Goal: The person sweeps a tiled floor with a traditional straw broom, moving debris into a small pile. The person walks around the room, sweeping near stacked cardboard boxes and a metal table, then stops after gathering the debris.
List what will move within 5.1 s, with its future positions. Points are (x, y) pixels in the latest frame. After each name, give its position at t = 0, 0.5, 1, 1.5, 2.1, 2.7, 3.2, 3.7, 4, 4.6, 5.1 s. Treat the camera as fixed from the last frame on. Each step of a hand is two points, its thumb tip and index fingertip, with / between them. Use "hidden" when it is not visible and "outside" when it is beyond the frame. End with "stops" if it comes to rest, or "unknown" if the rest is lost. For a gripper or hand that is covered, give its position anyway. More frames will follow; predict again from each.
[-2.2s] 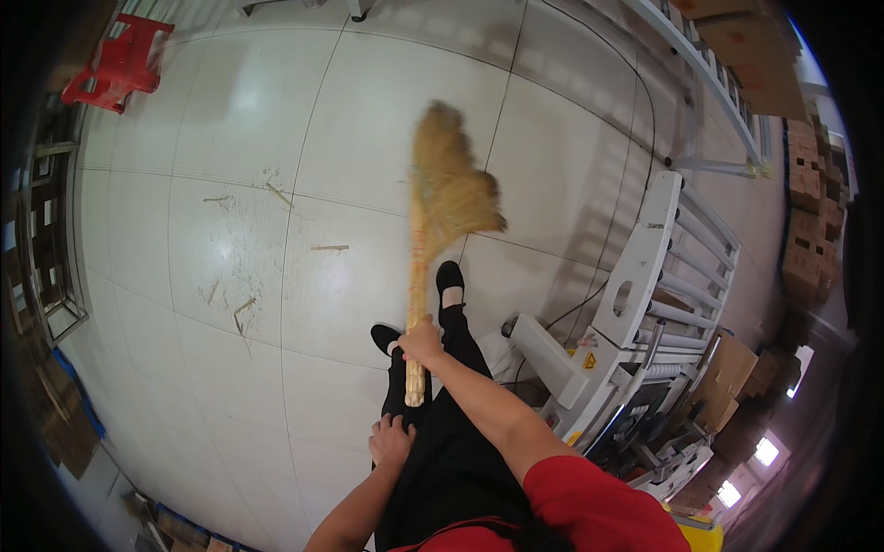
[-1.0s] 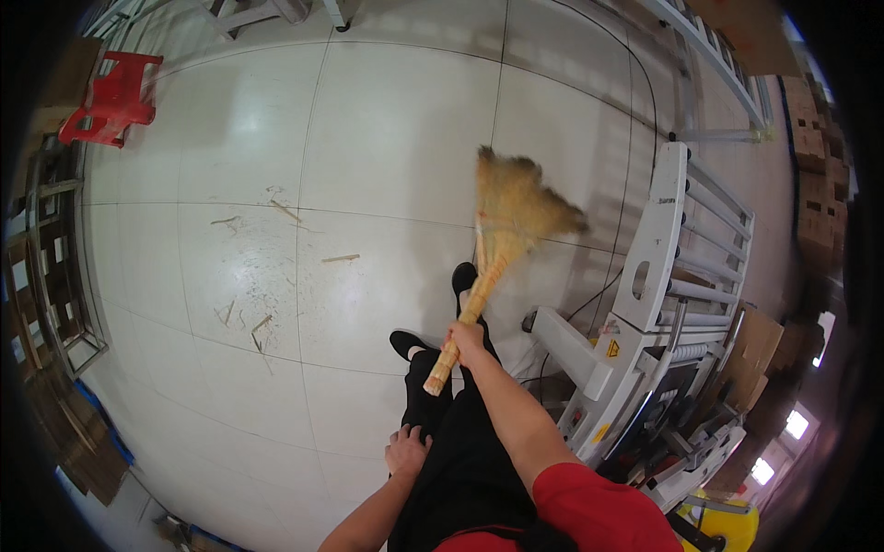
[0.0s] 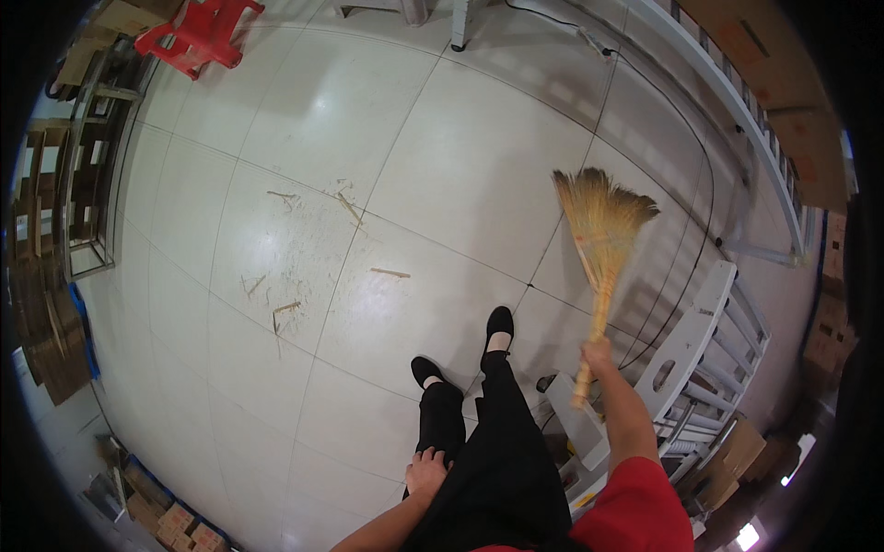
straw broom: (605, 262) (396, 195) (507, 268) (380, 258) (524, 144) (430, 72) (421, 50) (402, 20) (330, 49) (281, 74) (269, 170)
left hand: (452, 464)/(441, 453) (459, 458)/(448, 450) (464, 457)/(452, 451) (459, 435)/(442, 427) (522, 351)/(489, 330) (482, 259)/(457, 248) (476, 191)/(453, 196) (461, 163)/(447, 187) (488, 161)/(474, 185) (498, 161)/(491, 181) (497, 167)/(481, 194)
right hand: (581, 346)/(584, 344) (481, 282)/(484, 265) (562, 360)/(568, 346) (505, 344)/(511, 324) (578, 259)/(586, 248) (510, 140)/(520, 136) (500, 93)/(505, 94) (490, 20)/(499, 22) outside (344, 55)/(345, 49) (362, 83)/(355, 75)

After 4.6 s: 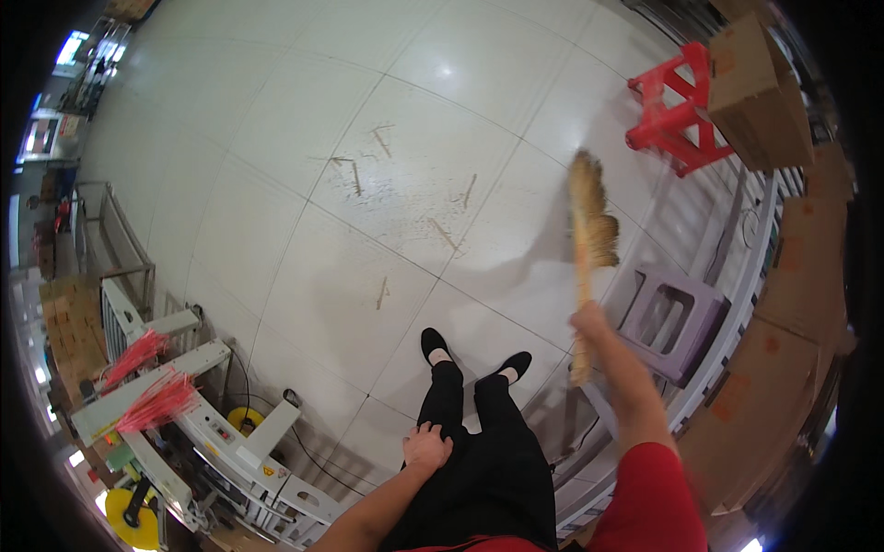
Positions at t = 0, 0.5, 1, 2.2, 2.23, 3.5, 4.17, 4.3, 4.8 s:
straw broom: (587, 248) (486, 253) (437, 264) (546, 126) (539, 113) (381, 376) (369, 164) (367, 176) (361, 377)
left hand: (448, 440)/(438, 427) (442, 445)/(429, 424) (441, 448)/(429, 423) (503, 349)/(485, 341) (506, 341)/(487, 333) (538, 344)/(520, 335) (550, 292)/(528, 305) (548, 293)/(527, 306) (541, 314)/(521, 320)
right hand: (577, 322)/(584, 321) (524, 380)/(538, 366) (423, 352)/(441, 348) (552, 181)/(556, 177) (540, 181)/(544, 176) (418, 351)/(413, 345) (434, 112)/(415, 105) (449, 126)/(425, 116) (411, 337)/(389, 328)

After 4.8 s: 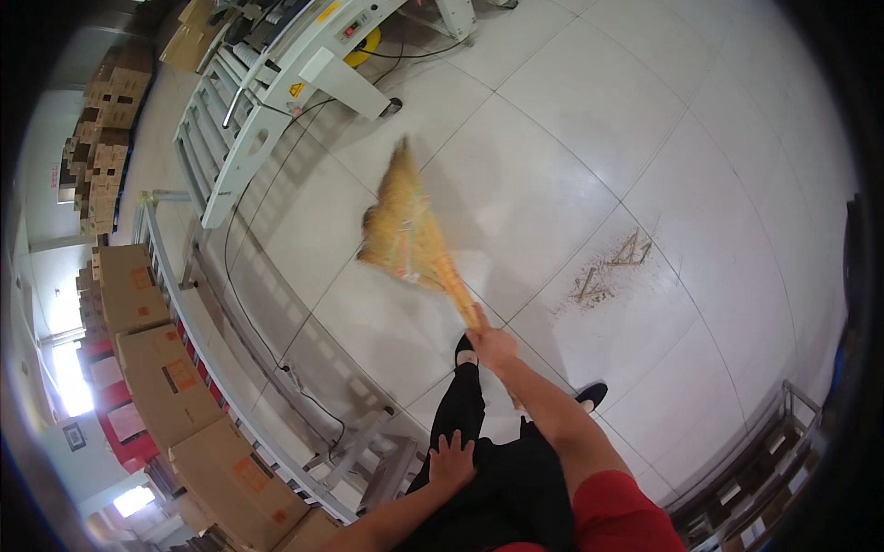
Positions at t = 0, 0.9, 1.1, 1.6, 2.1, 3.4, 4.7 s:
straw broom: (427, 255) (569, 267) (556, 276) (374, 259) (537, 199) (642, 349) (655, 337)
left hand: (472, 463)/(469, 443) (473, 459)/(470, 439) (474, 456)/(470, 441) (463, 452)/(464, 433) (463, 453)/(461, 432) (497, 464)/(485, 444) (509, 489)/(520, 474)
right hand: (469, 334)/(481, 305) (580, 346)/(594, 330) (556, 380)/(579, 357) (414, 299)/(418, 285) (553, 268)/(565, 253) (629, 440)/(644, 421) (620, 405)/(625, 404)

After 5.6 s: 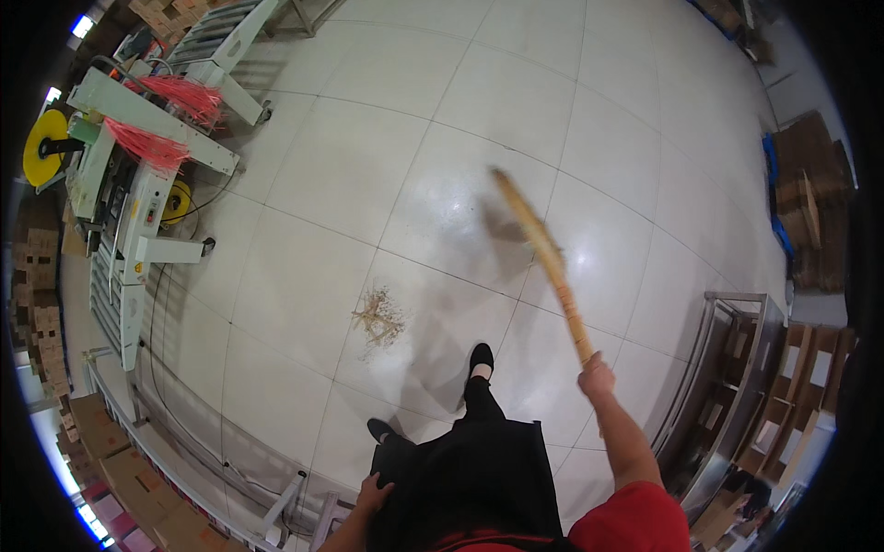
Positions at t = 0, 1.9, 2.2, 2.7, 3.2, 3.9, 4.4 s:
straw broom: (548, 255) (418, 281) (415, 332) (459, 298) (394, 341) (375, 223) (341, 325)
left hand: (393, 485)/(378, 473) (430, 484)/(425, 474) (415, 483)/(411, 471) (402, 491)/(400, 477) (406, 489)/(402, 477) (436, 494)/(420, 481) (431, 490)/(424, 479)
right hand: (588, 372)/(596, 361) (472, 345)/(473, 328) (487, 404)/(488, 383) (505, 381)/(512, 361) (495, 421)/(500, 397) (394, 257)/(400, 244) (419, 343)/(393, 320)

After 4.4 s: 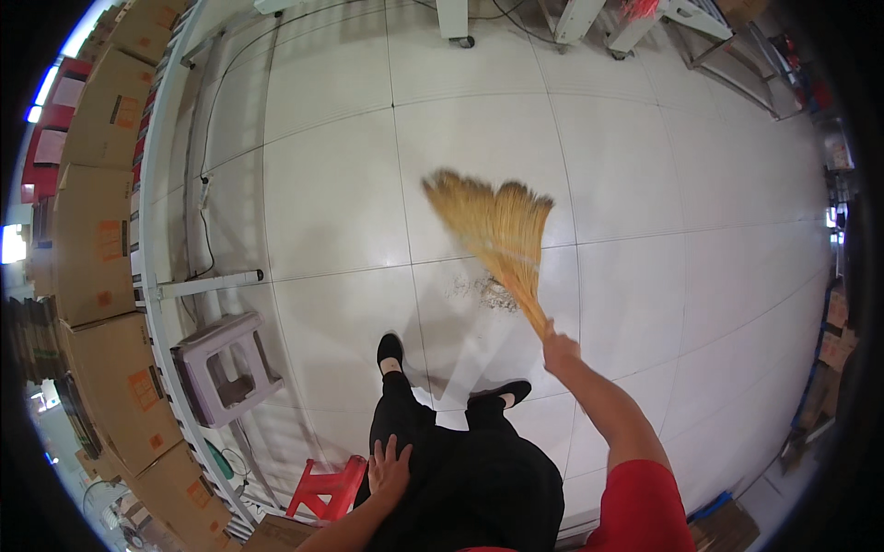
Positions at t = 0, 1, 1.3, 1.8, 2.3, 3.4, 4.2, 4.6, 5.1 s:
straw broom: (512, 262) (308, 351) (316, 368) (445, 371) (380, 381) (531, 482) (602, 538) (620, 526) (642, 526)
left hand: (404, 462)/(409, 446) (370, 466)/(373, 455) (385, 487)/(391, 475) (408, 502)/(414, 491) (418, 513)/(427, 501) outside outside outside/(665, 544) (698, 542)/(692, 537)
right hand: (550, 359)/(555, 320) (355, 424)/(357, 397) (368, 406)/(359, 381) (473, 438)/(486, 416) (434, 433)/(441, 413) (500, 547)/(526, 531) outside outside (606, 546)/(594, 547)

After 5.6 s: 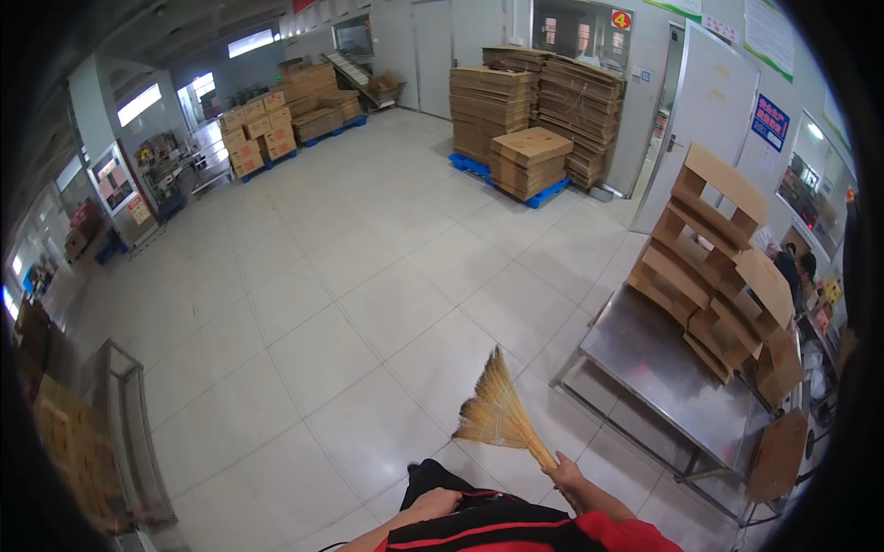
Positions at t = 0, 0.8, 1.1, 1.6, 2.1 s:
straw broom: (514, 425) (543, 329) (560, 299) (579, 250) (592, 229)
black smartphone: hidden hidden hidden (553, 189) (578, 178)
left hand: (459, 505)/(458, 502) (480, 316)/(477, 315) (509, 270)/(510, 270) (548, 186)/(549, 186) (573, 172)/(579, 177)
right hand: (542, 471)/(560, 453) (538, 368)/(554, 376) (561, 329)/(570, 337) (580, 269)/(591, 279) (589, 241)/(594, 251)

